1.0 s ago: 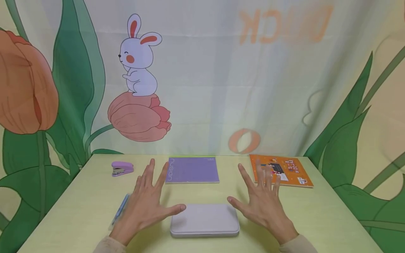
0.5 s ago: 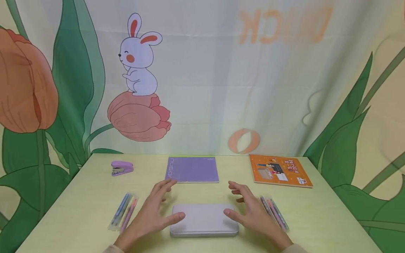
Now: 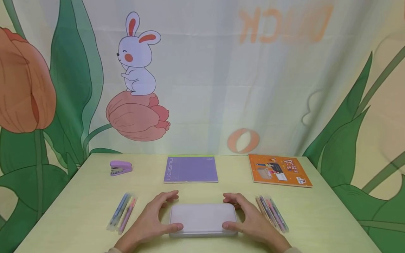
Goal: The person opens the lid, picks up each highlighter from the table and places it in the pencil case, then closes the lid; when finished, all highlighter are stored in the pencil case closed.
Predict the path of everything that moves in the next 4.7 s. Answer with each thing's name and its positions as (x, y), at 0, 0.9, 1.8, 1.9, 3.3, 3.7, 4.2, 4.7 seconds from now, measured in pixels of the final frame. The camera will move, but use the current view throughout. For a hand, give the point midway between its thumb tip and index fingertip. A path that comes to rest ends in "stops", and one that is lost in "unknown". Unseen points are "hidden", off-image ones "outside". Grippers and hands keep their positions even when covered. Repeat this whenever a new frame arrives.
gray-green highlighter: (278, 214) (278, 214) (278, 214) (278, 214) (278, 214) (278, 214) (279, 211) (285, 206)
left hand: (182, 201) (186, 213) (183, 215) (183, 215) (184, 212) stops
right hand: (222, 202) (218, 212) (224, 189) (226, 187) (263, 176) (270, 192) (271, 197) (275, 196)

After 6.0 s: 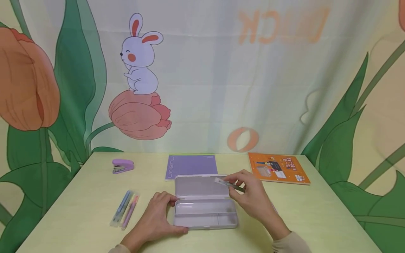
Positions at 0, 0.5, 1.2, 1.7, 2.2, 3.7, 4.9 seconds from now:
gray-green highlighter: (231, 186) (207, 197) (206, 210) stops
pink highlighter: (274, 211) (274, 211) (274, 211) (274, 211) (274, 211) (277, 204) (231, 190)
right hand: (225, 181) (202, 191) (206, 192) (221, 183) (247, 175) (267, 194) (224, 186)

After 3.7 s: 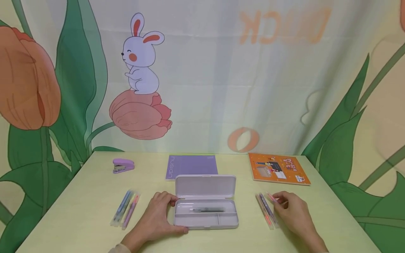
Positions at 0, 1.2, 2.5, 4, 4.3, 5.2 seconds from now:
pink highlighter: (277, 204) (231, 190) (207, 204) stops
purple highlighter: (269, 210) (269, 210) (269, 210) (268, 208) (272, 206) (241, 187)
right hand: (267, 195) (224, 186) (212, 189) (260, 197) (263, 197) (235, 183)

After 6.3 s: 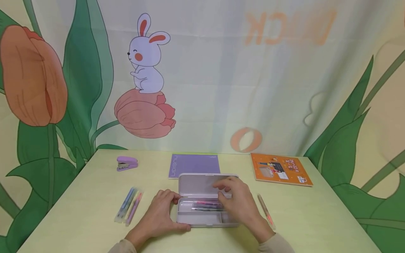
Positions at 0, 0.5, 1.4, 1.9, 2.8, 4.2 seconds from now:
orange highlighter: (266, 212) (266, 210) (264, 208) (264, 205) (229, 191) (211, 204)
right hand: (216, 185) (238, 177) (254, 197) (254, 195) (223, 187) (234, 195)

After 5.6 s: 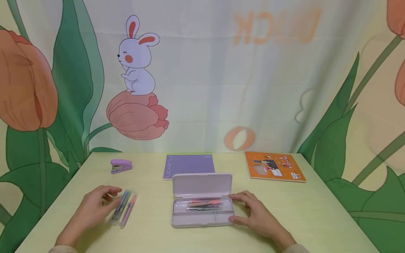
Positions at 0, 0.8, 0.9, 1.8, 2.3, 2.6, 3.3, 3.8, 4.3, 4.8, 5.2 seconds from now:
blue highlighter: (119, 207) (111, 198) (112, 196) (172, 194) (200, 201) (205, 208) stops
pale green highlighter: (123, 207) (123, 207) (123, 207) (123, 207) (123, 207) (123, 207) (123, 207) (122, 207) (121, 206) (118, 201) (116, 197)
left hand: (129, 190) (121, 191) (122, 190) (177, 188) (201, 195) (202, 196) (176, 183) (143, 185) (133, 193) (127, 193) (128, 190)

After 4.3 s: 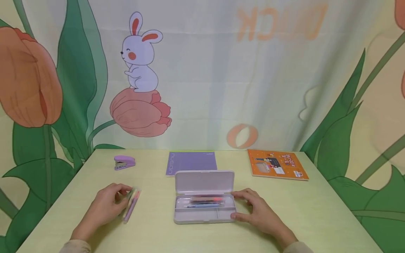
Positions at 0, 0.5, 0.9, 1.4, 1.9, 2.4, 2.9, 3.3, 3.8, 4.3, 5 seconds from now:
pale green highlighter: (124, 202) (121, 197) (120, 193) (141, 187) (174, 186) (201, 204) (199, 217) stops
left hand: (136, 190) (130, 190) (131, 186) (151, 181) (180, 181) (202, 198) (200, 197) (191, 188) (161, 176) (141, 187) (134, 191)

